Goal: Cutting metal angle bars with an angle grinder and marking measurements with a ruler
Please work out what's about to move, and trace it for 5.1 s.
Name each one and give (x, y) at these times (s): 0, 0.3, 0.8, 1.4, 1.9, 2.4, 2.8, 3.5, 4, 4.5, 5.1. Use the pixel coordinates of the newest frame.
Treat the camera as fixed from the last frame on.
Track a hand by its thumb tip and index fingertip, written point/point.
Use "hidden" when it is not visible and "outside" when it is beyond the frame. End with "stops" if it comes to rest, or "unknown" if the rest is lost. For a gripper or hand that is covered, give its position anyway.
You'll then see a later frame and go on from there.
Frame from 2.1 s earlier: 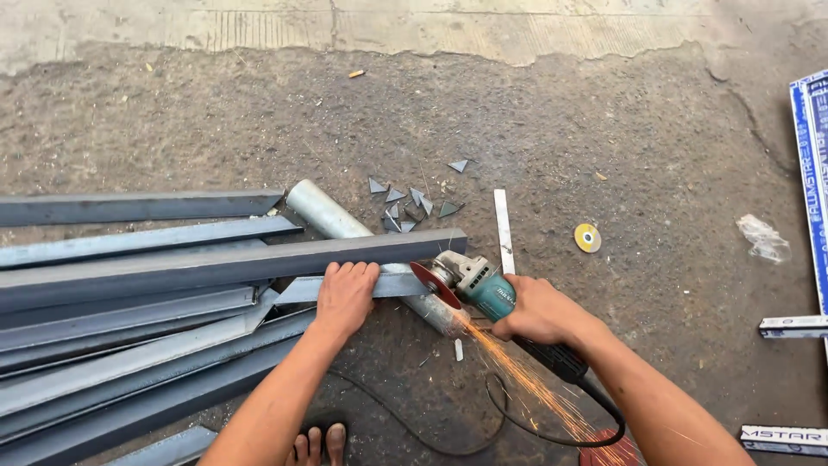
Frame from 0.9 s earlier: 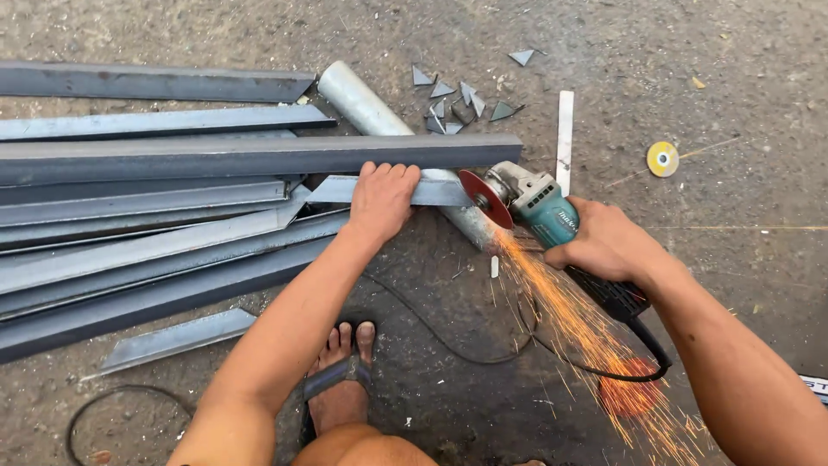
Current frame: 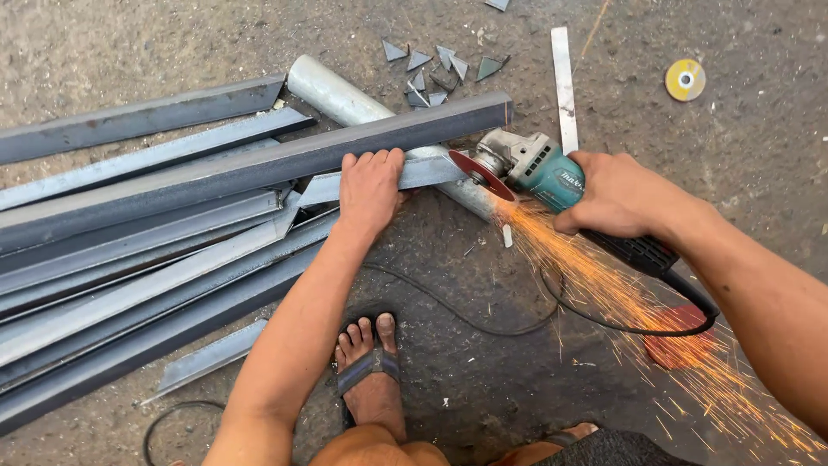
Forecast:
left hand: (403, 195)/(395, 171) (412, 192)/(394, 172) (404, 193)/(395, 170) (399, 187)/(396, 169) (395, 182)/(396, 169) (393, 175)/(397, 170) stops
right hand: (561, 228)/(574, 197) (563, 227)/(574, 195) (559, 230)/(572, 198) (559, 232)/(567, 193) (559, 231)/(568, 196) (559, 234)/(566, 196) (561, 233)/(567, 199) (551, 223)/(556, 187) (554, 228)/(556, 189) (557, 227)/(563, 195) (548, 223)/(553, 184)

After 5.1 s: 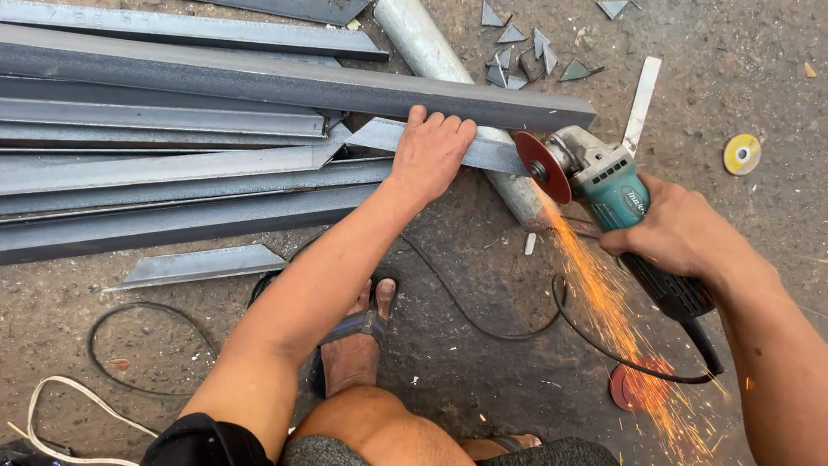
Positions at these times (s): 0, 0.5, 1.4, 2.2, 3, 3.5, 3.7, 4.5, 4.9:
teal angle grinder: (620, 205) (619, 201) (612, 194) (605, 188) (615, 199) (618, 208) (616, 208) (613, 197) (612, 201)
right hand: (608, 247)/(620, 210) (608, 244)/(621, 210) (600, 236)/(609, 198) (589, 229)/(608, 195) (603, 242)/(616, 211) (609, 248)/(622, 219) (607, 250)/(620, 219) (600, 238)/(621, 211) (602, 243)/(626, 209)

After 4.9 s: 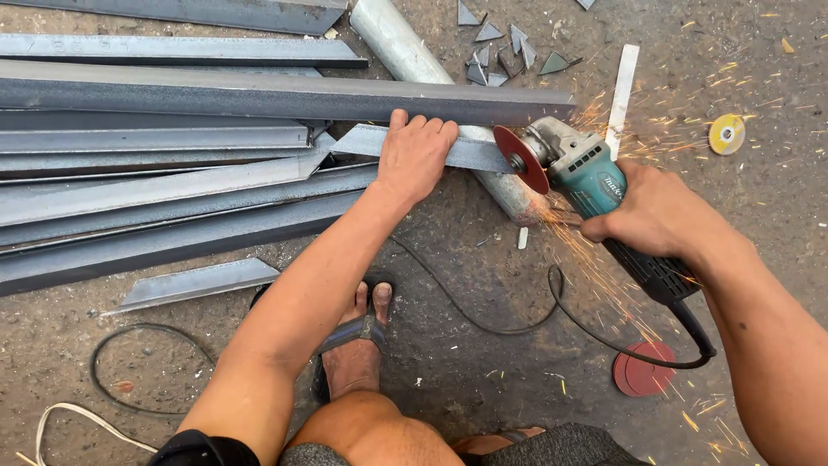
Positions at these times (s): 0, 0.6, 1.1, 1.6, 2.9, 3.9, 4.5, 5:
teal angle grinder: (596, 189) (592, 182) (592, 181) (596, 181) (592, 187) (614, 211) (608, 205) (614, 201)
left hand: (432, 141)/(441, 143) (433, 140)/(442, 142) (432, 143)/(442, 143) (432, 155)/(439, 142) (433, 143)/(441, 143) (435, 164)/(439, 141) (433, 164)/(438, 139) (444, 170)/(438, 138)
right hand: (589, 231)/(611, 196) (585, 224)/(604, 195) (581, 223)/(609, 201) (586, 227)/(607, 201) (585, 227)/(604, 197) (607, 249)/(620, 219) (603, 246)/(616, 217) (602, 244)/(622, 219)

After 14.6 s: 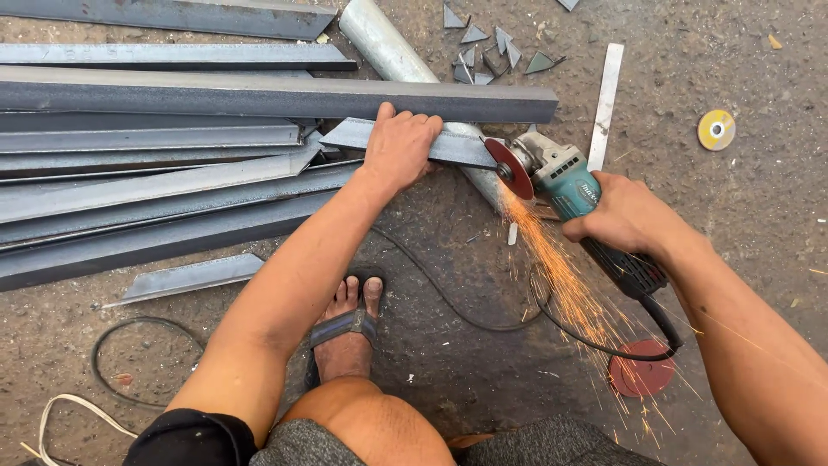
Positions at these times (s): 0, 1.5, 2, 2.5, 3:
teal angle grinder: (576, 194) (578, 197) (621, 224) (634, 233) (656, 212)
short mitred steel angle bar: (408, 142) (409, 143) (411, 167) (404, 174) (483, 213)
left hand: (425, 155)/(427, 138) (427, 163)/(429, 137) (418, 165)/(423, 165) (420, 203)/(416, 162) (483, 219)/(474, 209)
right hand: (569, 234)/(584, 208) (572, 243)/(586, 208) (611, 258)/(628, 232) (622, 264)/(639, 243) (635, 247)/(659, 229)

